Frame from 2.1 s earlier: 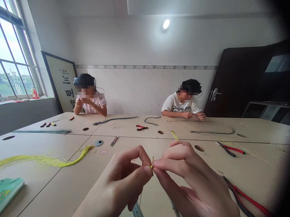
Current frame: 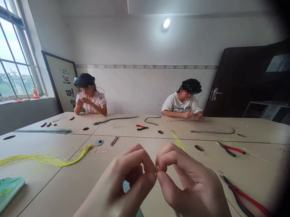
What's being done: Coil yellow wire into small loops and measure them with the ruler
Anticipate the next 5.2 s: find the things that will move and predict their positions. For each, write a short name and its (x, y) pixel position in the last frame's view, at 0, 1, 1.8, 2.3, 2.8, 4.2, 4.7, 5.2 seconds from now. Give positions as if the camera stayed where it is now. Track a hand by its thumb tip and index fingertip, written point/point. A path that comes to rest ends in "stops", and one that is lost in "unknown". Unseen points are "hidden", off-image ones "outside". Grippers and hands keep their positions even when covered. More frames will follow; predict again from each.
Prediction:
left hand: (152, 169)/(147, 189) (148, 172)/(146, 181) (148, 177)/(145, 184) (148, 176)/(146, 180) (147, 182)/(147, 182) (145, 168)/(141, 192) (152, 174)/(147, 196) (154, 172)/(147, 191)
right hand: (161, 170)/(163, 179) (159, 171)/(151, 173) (163, 173)/(153, 173) (160, 174)/(153, 176) (159, 174)/(155, 182) (154, 170)/(157, 178) (162, 174)/(162, 181) (161, 169)/(162, 177)

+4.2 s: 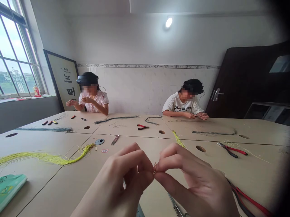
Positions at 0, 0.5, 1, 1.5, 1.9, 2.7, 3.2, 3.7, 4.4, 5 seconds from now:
single yellow wire with looped end: (154, 172) (158, 176) (160, 171) (157, 170) (156, 173) (157, 175) (161, 177) (159, 176) (117, 135) (94, 133)
left hand: (147, 167)/(143, 190) (153, 173)/(149, 194) (156, 171)/(149, 189) (159, 167)/(148, 185) (153, 177)/(148, 182) (156, 184)/(150, 186) (160, 182)/(153, 184) (160, 183)/(150, 186) (122, 139)/(116, 141) (100, 134)/(94, 146)
right hand: (156, 169)/(159, 177) (163, 173)/(164, 180) (163, 169)/(164, 177) (163, 167)/(165, 175) (162, 176)/(159, 177) (161, 175)/(161, 180) (165, 177)/(166, 186) (162, 175)/(164, 181) (131, 191)/(136, 193) unknown

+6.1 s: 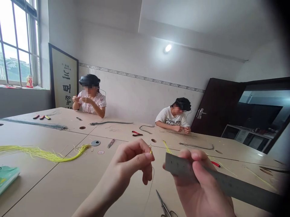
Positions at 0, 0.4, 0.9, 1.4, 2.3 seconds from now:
single yellow wire with looped end: (151, 152) (158, 156) (167, 153) (169, 161) (168, 161)
steel ruler: (227, 183) (203, 156) (202, 158) (208, 161) (207, 163)
left hand: (154, 152)/(150, 163) (158, 153)/(154, 164) (165, 153)/(162, 164) (172, 156)/(161, 173) (168, 157)/(163, 173)
right hand: (195, 160)/(191, 158) (182, 150)/(183, 154) (188, 150)/(189, 156) (193, 153)/(196, 160) (194, 156)/(196, 161)

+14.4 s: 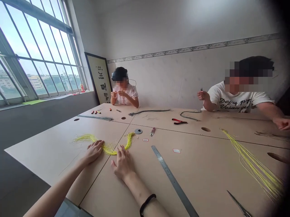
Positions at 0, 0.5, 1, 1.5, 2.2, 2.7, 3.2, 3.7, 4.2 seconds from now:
bundle of yellow wires: (107, 149) (111, 182) (111, 184) (113, 178) (118, 165) (118, 165) (118, 165) (117, 167) (113, 176)
left hand: (104, 149)/(104, 143) (97, 184)/(98, 172) (90, 215)/(87, 209) (119, 164)/(115, 161) (138, 136)/(137, 133) (140, 137)/(138, 134) (140, 138)/(139, 135) (142, 140)/(141, 137) (143, 151)/(143, 147)
right hand: (111, 162)/(114, 149) (105, 175)/(106, 164) (108, 174)/(108, 165) (114, 182)/(114, 170) (121, 184)/(123, 170) (121, 186)/(123, 170) (121, 186)/(124, 172) (121, 185)/(124, 172) (129, 171)/(130, 171)

